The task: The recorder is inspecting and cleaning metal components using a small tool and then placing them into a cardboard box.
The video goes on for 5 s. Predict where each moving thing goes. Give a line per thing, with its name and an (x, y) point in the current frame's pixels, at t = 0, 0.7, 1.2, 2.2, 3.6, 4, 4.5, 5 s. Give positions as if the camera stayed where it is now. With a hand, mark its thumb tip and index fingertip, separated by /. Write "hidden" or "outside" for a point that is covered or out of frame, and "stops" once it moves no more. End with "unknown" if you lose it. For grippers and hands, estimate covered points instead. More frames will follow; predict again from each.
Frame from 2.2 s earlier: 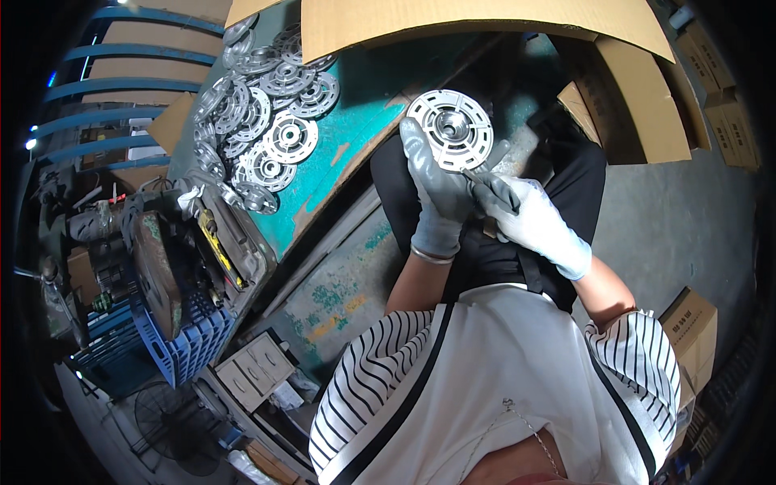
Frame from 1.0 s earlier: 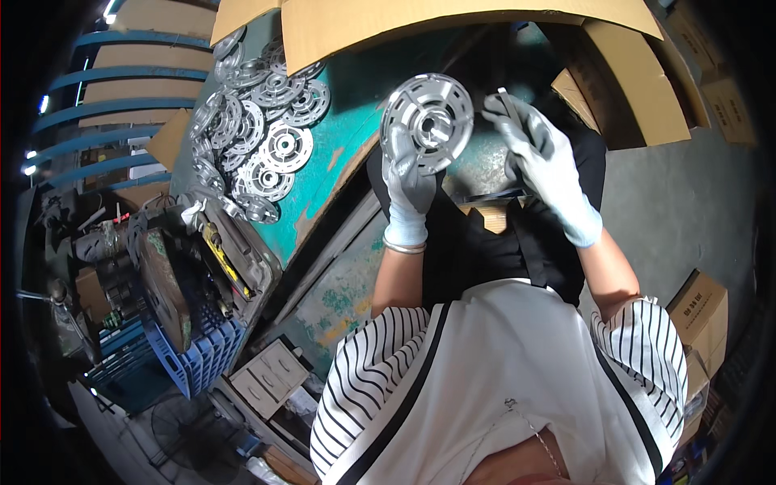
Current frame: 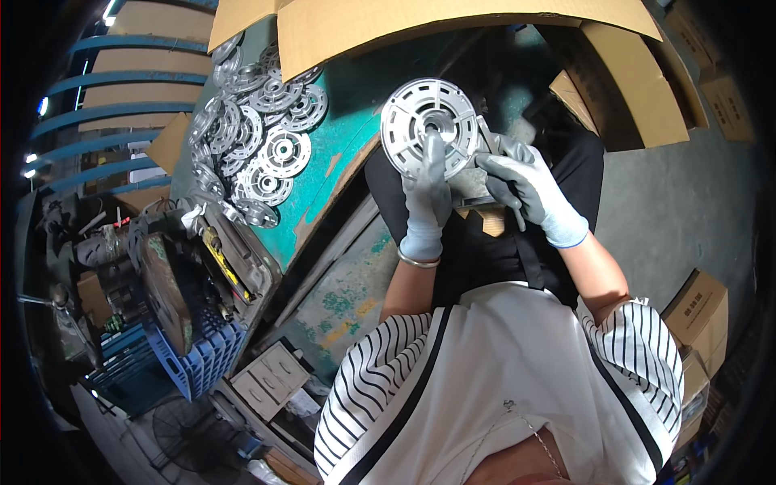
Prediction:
slotted round metal disc: (430, 129) (428, 127) (422, 127) (269, 167) hidden hidden hidden hidden
slotted round metal disc: hidden hidden hidden hidden outside (436, 109) (451, 142) (449, 144)
small flat metal file: (497, 158) (491, 178) (486, 179) (507, 158) hidden (508, 99) (513, 128) (512, 131)
left hand: (444, 162)/(429, 134) (453, 162)/(429, 125) (452, 153)/(425, 127) (298, 173)/(269, 173) (310, 144)/(306, 105) (382, 137)/(425, 97) (470, 164)/(450, 138) (454, 166)/(446, 138)
right hand: (487, 157)/(471, 152) (484, 185)/(475, 164) (479, 184)/(471, 165) (502, 158)/(490, 142) outside (505, 94)/(483, 95) (510, 130)/(490, 120) (513, 129)/(492, 129)

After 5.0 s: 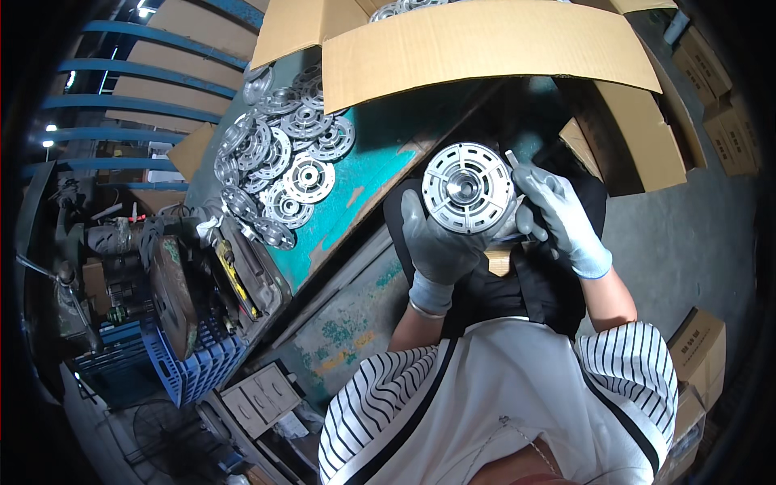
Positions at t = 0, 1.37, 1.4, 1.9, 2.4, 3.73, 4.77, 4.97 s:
slotted round metal disc: (467, 188) (445, 188) (444, 187) (468, 221) (434, 184) (444, 180) (427, 179) (402, 157)
small flat metal file: (524, 179) (512, 223) (510, 225) (500, 168) (496, 198) (488, 230) (496, 214) (513, 206)
left hand: (470, 208)/(464, 182) (476, 197)/(462, 176) (475, 198)/(460, 178) (444, 215)/(447, 187) (457, 212)/(436, 182) (435, 190)/(450, 174) (440, 197)/(422, 174) (428, 162)/(398, 131)
right hand: (525, 178)/(506, 177) (510, 209)/(502, 215) (510, 211)/(500, 211) (499, 187)/(488, 185) (489, 193)/(478, 202) (480, 238)/(473, 220) (489, 215)/(489, 205) (504, 208)/(503, 199)

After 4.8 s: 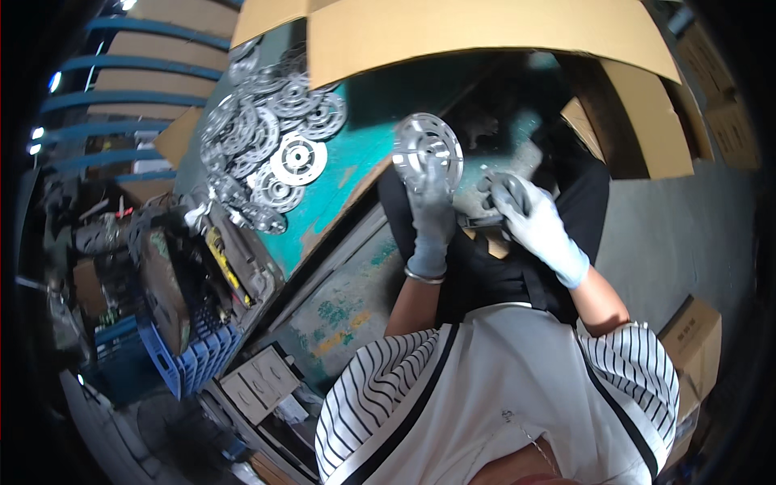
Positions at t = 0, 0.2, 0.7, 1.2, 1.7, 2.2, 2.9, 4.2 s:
slotted round metal disc: (428, 155) (401, 132) (309, 105) (319, 104) stops
slotted round metal disc: hidden hidden hidden outside (475, 128) (468, 154) (467, 157) (467, 162)
small flat metal file: (502, 194) (521, 186) outside (530, 15) (519, 147) (552, 180) (538, 183) (550, 139)
left hand: (442, 174)/(423, 150) (430, 137)/(397, 103) (365, 128)/(331, 83) (391, 144)/(344, 107) (387, 140)/(476, 101) (400, 160)/(456, 129) (456, 178)/(464, 138) (454, 160)/(468, 145)
right hand: (495, 195)/(495, 184) (512, 188)/(510, 179) outside outside (532, 173)/(501, 153) (559, 168)/(536, 169) (540, 177)/(522, 174) (536, 149)/(528, 150)

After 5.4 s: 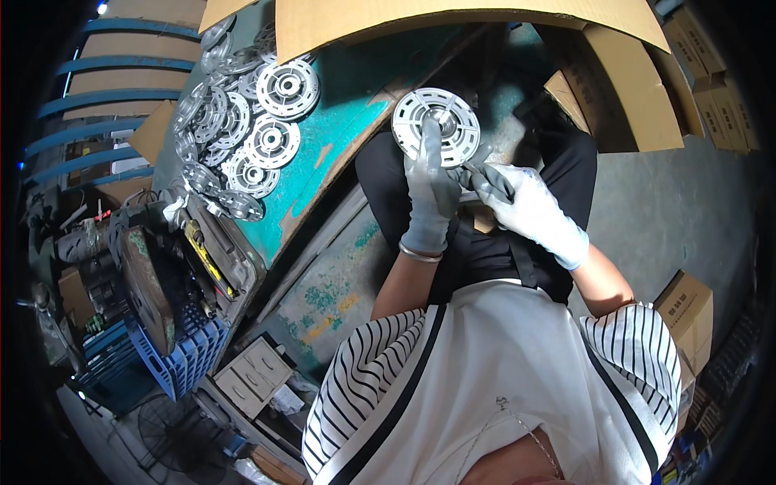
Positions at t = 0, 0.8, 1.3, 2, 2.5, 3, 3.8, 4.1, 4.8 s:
slotted round metal disc: (435, 127) (435, 129) (434, 123) (434, 124) (440, 139) (450, 137) (227, 65) (228, 63) hidden
small flat metal file: (487, 182) (492, 184) (482, 182) (485, 185) (494, 198) (530, 192) outside outside (530, 38)
left hand: (457, 141)/(440, 124) (442, 164)/(424, 134) (443, 170)/(427, 145) (448, 148)/(428, 116) (430, 152)/(445, 120) (390, 149)/(454, 117) (252, 65)/(231, 48) (250, 57)/(229, 39) (331, 120)/(366, 73)
right hand: (478, 186)/(480, 181) (484, 188)/(473, 169) (474, 194)/(470, 167) (485, 199)/(479, 168) (488, 204)/(482, 183) (525, 188)/(511, 172) outside outside outside

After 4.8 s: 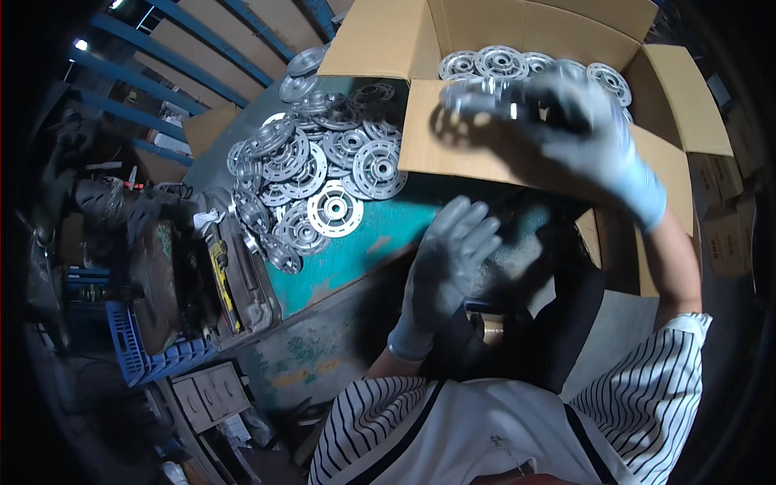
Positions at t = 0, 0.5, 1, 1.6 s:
slotted round metal disc: (497, 99) (506, 274) (512, 275) (515, 276)
small flat metal file: (599, 218) (573, 306) (575, 320) (553, 325)
left hand: (432, 240)/(467, 202) (450, 259)/(510, 253) (472, 269)/(516, 264) (489, 266)/(521, 268)
right hand: (536, 133)/(522, 96) (569, 317)/(570, 293) (579, 321)/(561, 312) (560, 322)/(543, 325)

